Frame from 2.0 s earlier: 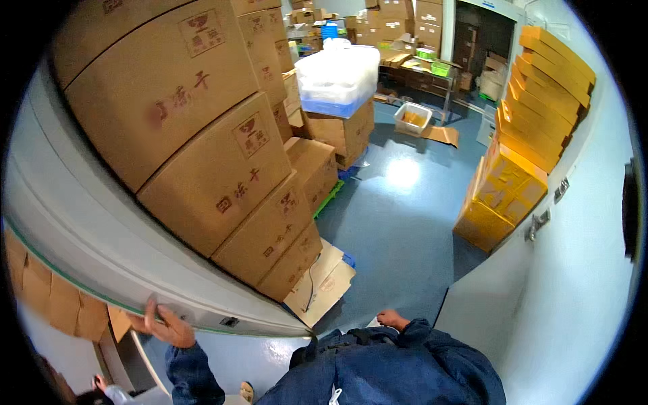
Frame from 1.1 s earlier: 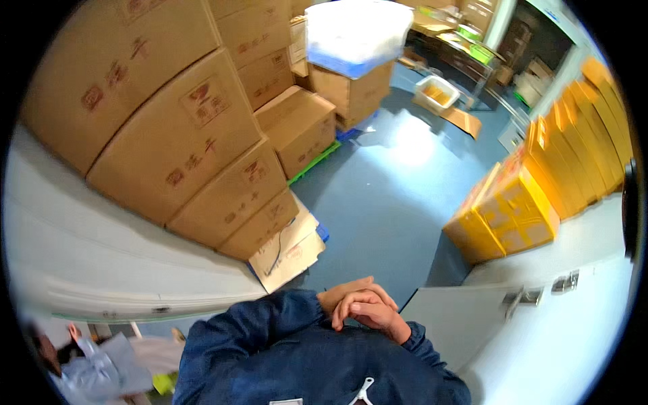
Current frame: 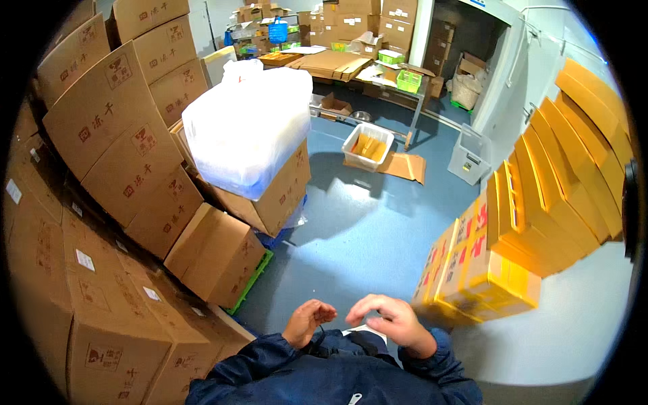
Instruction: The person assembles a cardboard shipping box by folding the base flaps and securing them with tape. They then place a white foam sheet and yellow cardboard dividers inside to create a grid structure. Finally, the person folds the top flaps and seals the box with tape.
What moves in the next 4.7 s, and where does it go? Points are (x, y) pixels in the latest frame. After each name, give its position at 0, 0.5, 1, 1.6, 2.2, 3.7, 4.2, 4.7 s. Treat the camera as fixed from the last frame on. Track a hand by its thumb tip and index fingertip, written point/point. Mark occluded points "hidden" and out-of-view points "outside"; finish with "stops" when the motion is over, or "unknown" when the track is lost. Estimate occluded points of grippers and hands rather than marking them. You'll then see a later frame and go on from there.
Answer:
stack of white sheets: (302, 50) (302, 50) (302, 50) (302, 50) (302, 50) (302, 50) (306, 37) (313, 37)
left hand: (315, 303)/(325, 311) (332, 246)/(340, 247) (315, 281)/(318, 281) (319, 204)/(321, 207) (327, 137)/(326, 140) (295, 60)/(294, 63) (300, 61)/(301, 63) (299, 57)/(299, 58)
right hand: (366, 326)/(354, 318) (436, 170)/(427, 168) (398, 141)/(392, 139) (386, 156)/(385, 156) (398, 162)/(399, 165) (360, 81)/(367, 79) (358, 77)/(365, 74) (356, 75)/(363, 74)

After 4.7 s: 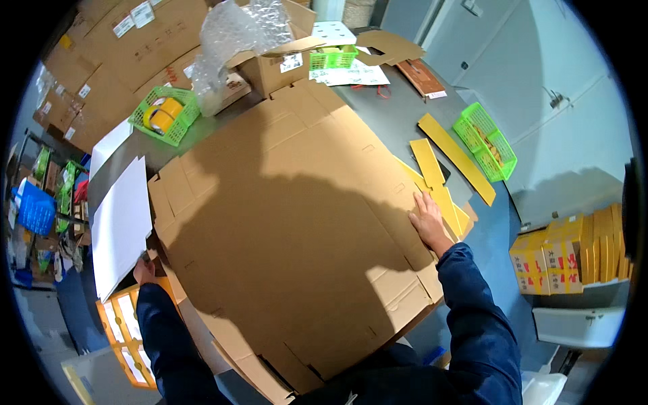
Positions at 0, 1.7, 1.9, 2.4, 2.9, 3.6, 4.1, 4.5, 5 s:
yellow and brown cardboard box: (289, 238) (304, 251) (316, 253) (339, 255) (350, 245) (352, 275) (361, 276) (349, 276) (331, 267)
stack of white sheets: (122, 225) (124, 238) stops
left hand: (140, 257)/(144, 260) (185, 298)/(188, 297) (193, 304)/(196, 299) (242, 313)/(225, 297) (255, 280)/(245, 273) (282, 330)/(272, 312) (286, 372)/(304, 356) (316, 351)/(311, 347) (332, 343)/(327, 339)
right hand: (410, 216)/(416, 195) (402, 201)/(406, 189) (409, 198)/(417, 185) (438, 224)/(439, 203) (422, 209)/(414, 203) (433, 254)/(431, 232) (453, 288)/(439, 286) (422, 287)/(420, 282) (394, 298)/(392, 294)

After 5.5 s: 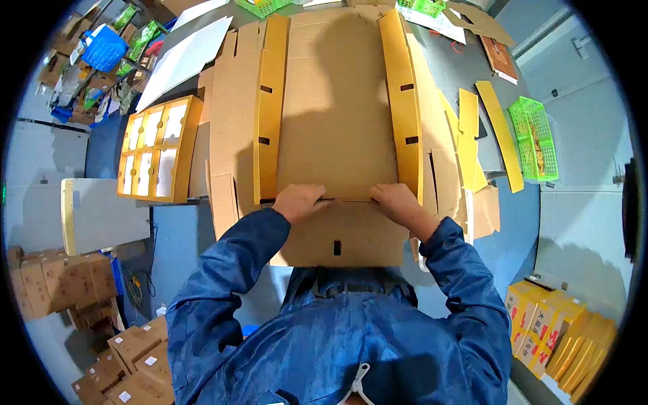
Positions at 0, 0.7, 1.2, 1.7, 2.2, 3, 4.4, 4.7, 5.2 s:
yellow and brown cardboard box: (336, 116) (333, 123) (329, 121) (335, 128) (328, 142) (329, 138) (314, 136) (321, 140) (322, 145)
left hand: (330, 200)/(319, 193) (327, 210)/(319, 202) (325, 211)/(323, 204) (344, 205)/(350, 199) (332, 218)/(334, 219) (291, 241)/(293, 233) (294, 212)/(296, 196) stops
right hand: (375, 202)/(379, 195) (357, 210)/(361, 199) (362, 213)/(362, 208) (360, 263)/(345, 245) (370, 222)/(372, 217) (400, 212)/(397, 206) (380, 232)/(376, 225) (386, 238)/(377, 231) (389, 238)/(379, 233)

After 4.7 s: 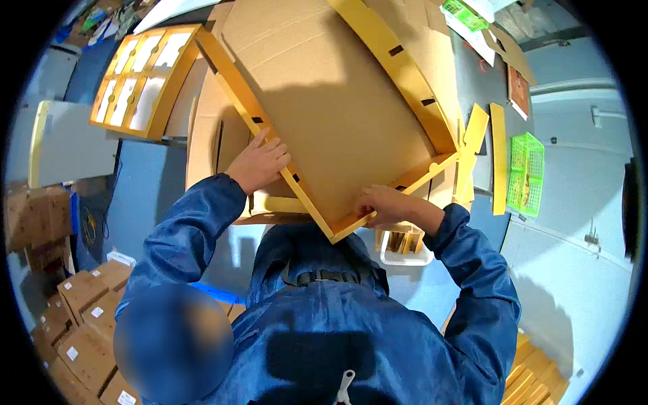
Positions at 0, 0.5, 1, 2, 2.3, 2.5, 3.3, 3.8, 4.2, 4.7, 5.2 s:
yellow and brown cardboard box: (329, 106) (328, 112) (322, 111) (319, 111) (337, 100) (343, 100) (351, 86) (351, 86) (351, 88) (350, 96) (353, 87)
left hand: (278, 174)/(286, 158) (279, 174)/(285, 163) (280, 178)/(287, 166) (228, 115)/(238, 92) (237, 128)/(257, 123) (246, 142)/(252, 139) (326, 159)/(318, 151) (335, 170)/(328, 160) (341, 158)/(347, 150) (283, 117)/(285, 120) (284, 181)/(291, 149)
right hand: (369, 225)/(361, 216) (373, 226)/(364, 218) (369, 216)/(361, 212) (342, 222)/(332, 215) (382, 206)/(379, 204) (390, 203)/(389, 200) (374, 171)/(378, 169) (375, 171)/(376, 167) (353, 229)/(347, 211) (369, 167)/(371, 161) (352, 180)/(349, 165)

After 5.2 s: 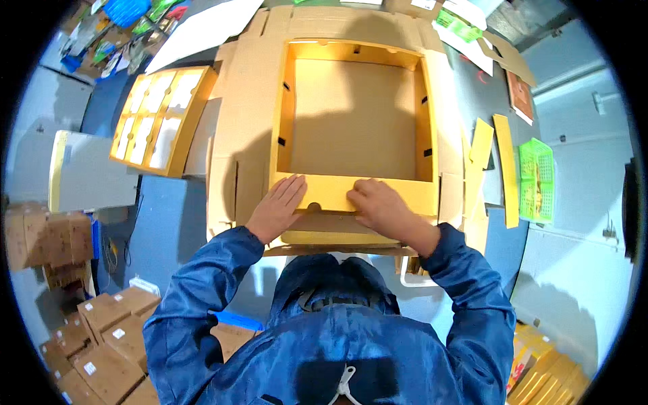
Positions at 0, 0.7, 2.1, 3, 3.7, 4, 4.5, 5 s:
yellow and brown cardboard box: (354, 122) (349, 121) (351, 127) (326, 125) (341, 119) (346, 119) (345, 122) (348, 117)
small yellow cardboard tab: hidden hidden (355, 200) (477, 284) hidden hidden hidden hidden
left hand: (298, 215)/(302, 185) (297, 214)/(303, 184) (298, 217)/(302, 189) (277, 211)/(286, 181) (292, 212)/(299, 182) (296, 209)/(303, 186) (298, 206)/(302, 193) (293, 196)/(299, 189)
right hand: (360, 210)/(356, 196) (354, 203)/(350, 181) (360, 208)/(353, 202) (478, 282)/(479, 280) (403, 228)/(403, 201) (404, 199)/(403, 185) (404, 201)/(404, 199) (405, 200)/(407, 198)

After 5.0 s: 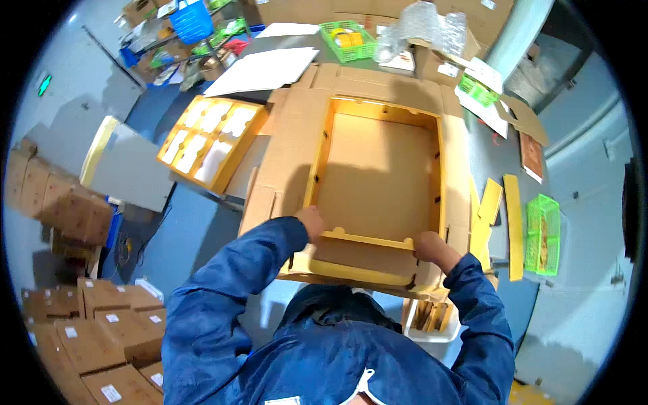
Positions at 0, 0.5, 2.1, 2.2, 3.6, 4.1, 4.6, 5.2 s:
yellow and brown cardboard box: (377, 174) (380, 197) (370, 244) stops
white liner sheet: hidden hidden (332, 92) (338, 109) (415, 126) (390, 86) (424, 91) (426, 45)
left hand: (319, 232)/(325, 227) (378, 262)/(385, 243) (289, 145)/(303, 128) (288, 163)/(303, 148) (276, 85)/(236, 52) (268, 146)/(254, 110) (312, 117)/(285, 90) (324, 54)/(342, 53)
right hand: (417, 249)/(419, 248) (439, 207)/(438, 193) (355, 227)/(352, 214) (356, 232)/(352, 221) (535, 169)/(532, 149) (541, 185)/(529, 168) (505, 184)/(504, 178) (494, 173)/(484, 156)

